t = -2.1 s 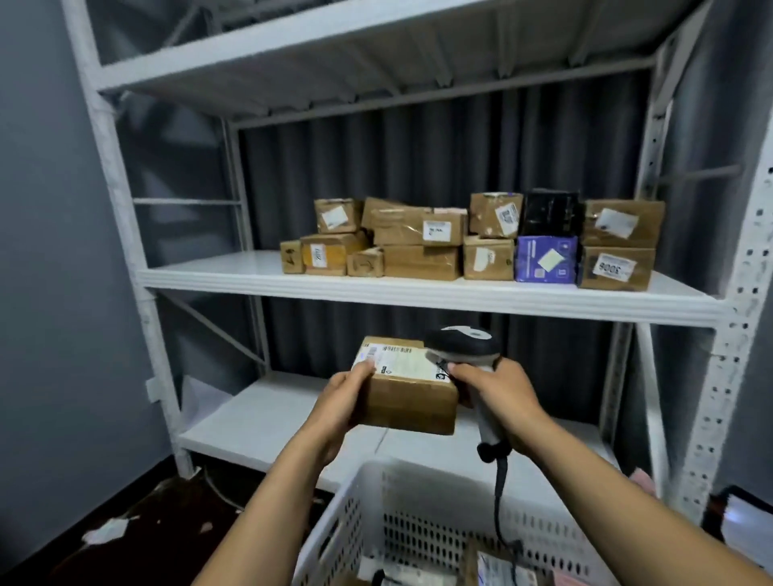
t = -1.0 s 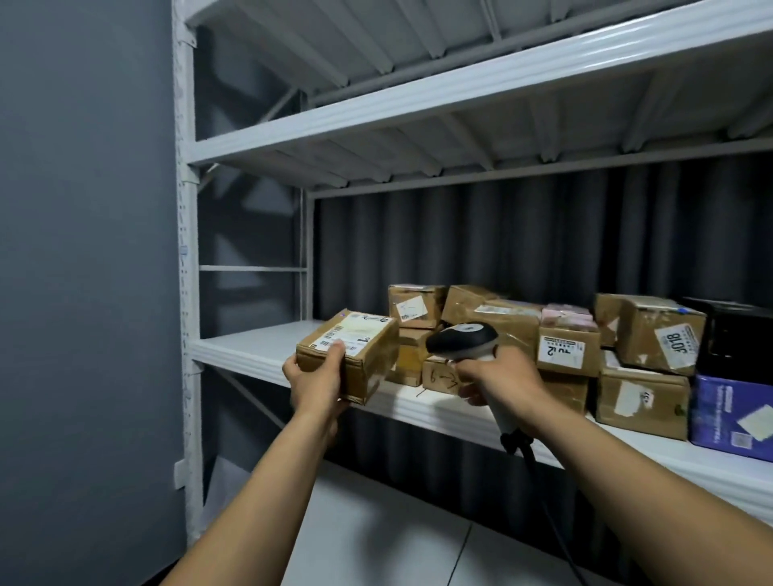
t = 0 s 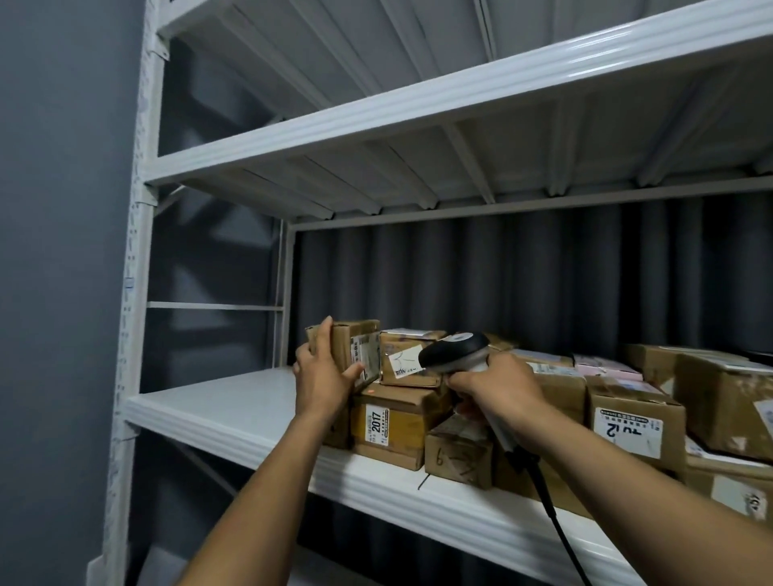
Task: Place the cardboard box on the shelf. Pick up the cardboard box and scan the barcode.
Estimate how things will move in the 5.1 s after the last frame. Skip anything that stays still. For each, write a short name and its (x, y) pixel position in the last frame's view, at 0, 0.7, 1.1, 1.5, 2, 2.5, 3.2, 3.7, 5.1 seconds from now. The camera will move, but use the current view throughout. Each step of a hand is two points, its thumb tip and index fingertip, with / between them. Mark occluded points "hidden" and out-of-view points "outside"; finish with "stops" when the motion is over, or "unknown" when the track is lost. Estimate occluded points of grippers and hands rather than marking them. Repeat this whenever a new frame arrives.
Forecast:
black and grey barcode scanner: (458, 355) (458, 367) (485, 384) (631, 540) outside hidden outside outside outside
left hand: (361, 361)/(325, 316) (376, 371)/(354, 346) (387, 388)/(367, 360) (465, 522)/(445, 472) outside unknown
right hand: (449, 379)/(455, 381) (447, 386)/(458, 386) (477, 409)/(485, 411) outside unknown

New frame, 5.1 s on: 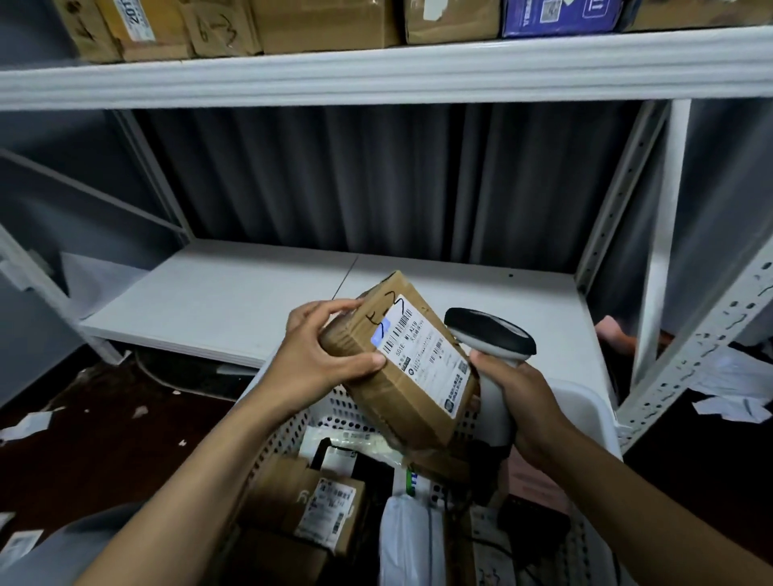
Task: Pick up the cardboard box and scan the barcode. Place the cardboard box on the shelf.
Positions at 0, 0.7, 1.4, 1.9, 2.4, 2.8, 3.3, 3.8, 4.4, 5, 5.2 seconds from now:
black and grey barcode scanner: (493, 341) (471, 349) (499, 332) (505, 332) (494, 310) outside outside outside outside outside outside
cardboard box marked 5-3: (402, 360) (372, 348) (373, 360) (386, 359) (341, 328) hidden hidden outside outside outside outside
left hand: (384, 364)/(363, 301) (377, 361)/(317, 295) (376, 368)/(317, 304) (375, 355)/(338, 316) (334, 297)/(311, 300) (148, 108)/(113, 56) outside outside outside outside outside
right hand: (469, 353)/(460, 348) (453, 370)/(457, 389) (485, 357)/(491, 373) (488, 355)/(491, 373) (455, 351)/(456, 326) (271, 45)/(284, 4) outside outside outside outside outside

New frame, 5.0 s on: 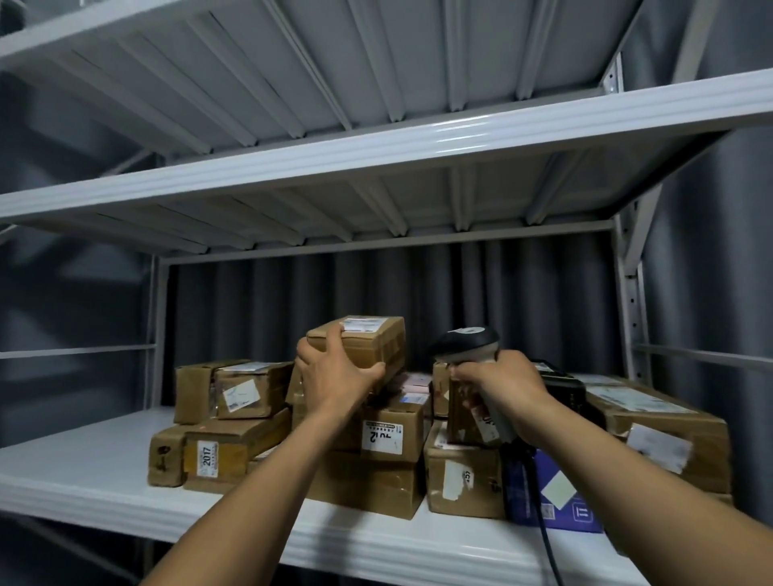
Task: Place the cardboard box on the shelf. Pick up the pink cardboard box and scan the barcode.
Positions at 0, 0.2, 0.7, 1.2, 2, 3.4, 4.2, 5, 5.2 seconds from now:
black and grey barcode scanner: (466, 346) (469, 343) (464, 347) (474, 358) outside outside outside outside outside
cardboard box marked 5-3: (364, 346) (366, 345) (385, 356) (382, 354) (378, 349) stops
left hand: (383, 363)/(338, 323) (382, 357)/(342, 322) (387, 367)/(367, 331) (377, 363)/(362, 337) outside outside outside outside outside
right hand: (452, 367)/(458, 379) (455, 364)/(460, 374) (453, 367)/(460, 378) (463, 382)/(470, 393) outside outside outside outside outside

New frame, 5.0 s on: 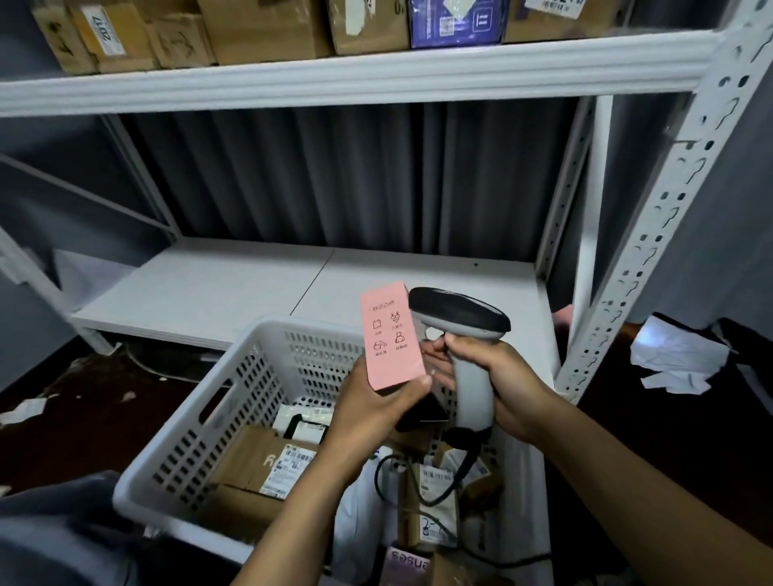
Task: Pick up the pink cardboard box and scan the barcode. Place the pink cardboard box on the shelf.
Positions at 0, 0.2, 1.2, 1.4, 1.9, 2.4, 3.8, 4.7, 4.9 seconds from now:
black and grey barcode scanner: (461, 318) (444, 330) (470, 348) (482, 338) (479, 331) (496, 265) outside outside outside
pink and black cardboard box: (394, 342) (385, 349) (344, 340) (346, 336) (360, 332) (408, 258) outside outside outside
left hand: (425, 380)/(411, 365) (412, 388)/(368, 361) (342, 374)/(324, 364) (344, 372)/(329, 363) (349, 363)/(342, 354) (366, 266)/(375, 262) outside outside outside
right hand: (442, 341)/(427, 344) (429, 356)/(411, 355) (469, 377)/(480, 387) (480, 368)/(494, 382) (474, 358)/(487, 371) (466, 298)/(465, 279) outside outside outside

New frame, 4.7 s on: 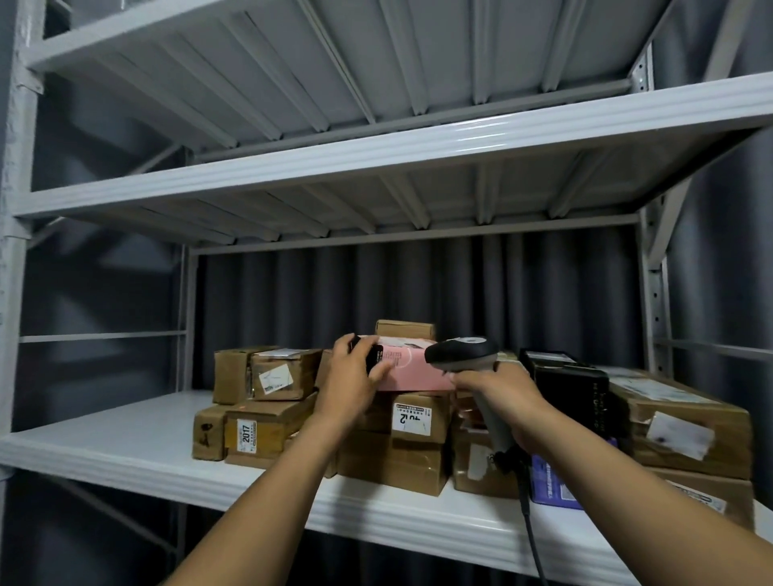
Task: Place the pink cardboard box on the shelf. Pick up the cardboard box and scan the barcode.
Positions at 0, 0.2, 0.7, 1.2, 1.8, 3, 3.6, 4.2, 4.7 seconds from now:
black and grey barcode scanner: (464, 355) (478, 354) (491, 366) (516, 408) outside outside outside outside outside
left hand: (387, 358)/(373, 333) (379, 364)/(372, 328) (392, 367)/(385, 331) (387, 408)/(374, 367) outside outside outside outside outside
right hand: (451, 377)/(452, 381) (463, 376)/(465, 379) (475, 389)/(478, 396) (508, 437)/(514, 448) outside outside outside outside outside

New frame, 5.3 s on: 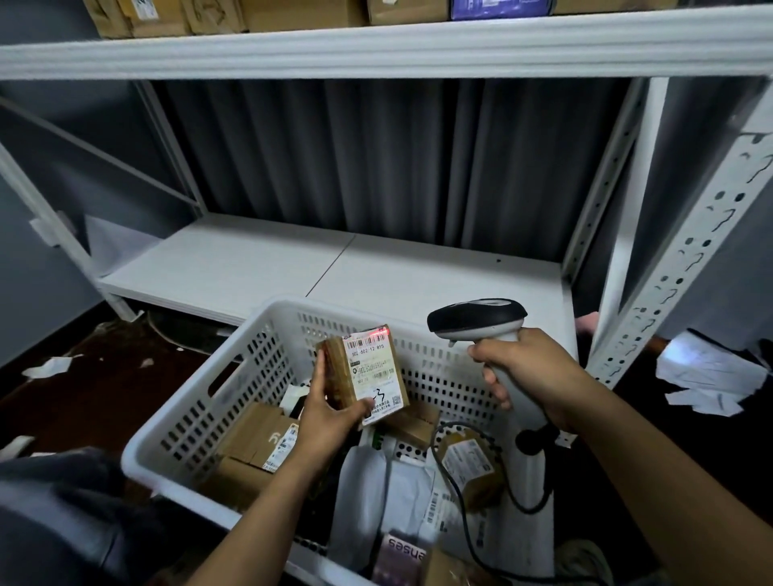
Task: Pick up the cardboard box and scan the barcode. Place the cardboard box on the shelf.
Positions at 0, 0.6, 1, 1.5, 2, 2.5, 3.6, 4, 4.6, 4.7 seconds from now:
black and grey barcode scanner: (481, 321) (477, 320) (440, 309) (298, 127) outside outside outside outside outside outside
small cardboard box marked 2-3: (365, 375) (371, 371) (326, 335) hidden hidden outside outside outside outside outside
left hand: (370, 406)/(322, 346) (374, 391)/(335, 346) (330, 340)/(329, 332) (205, 188)/(222, 194) outside outside outside outside outside outside
right hand: (469, 351)/(480, 371) (469, 348)/(475, 367) (421, 338)/(420, 332) (268, 163)/(271, 171) outside outside outside outside outside outside

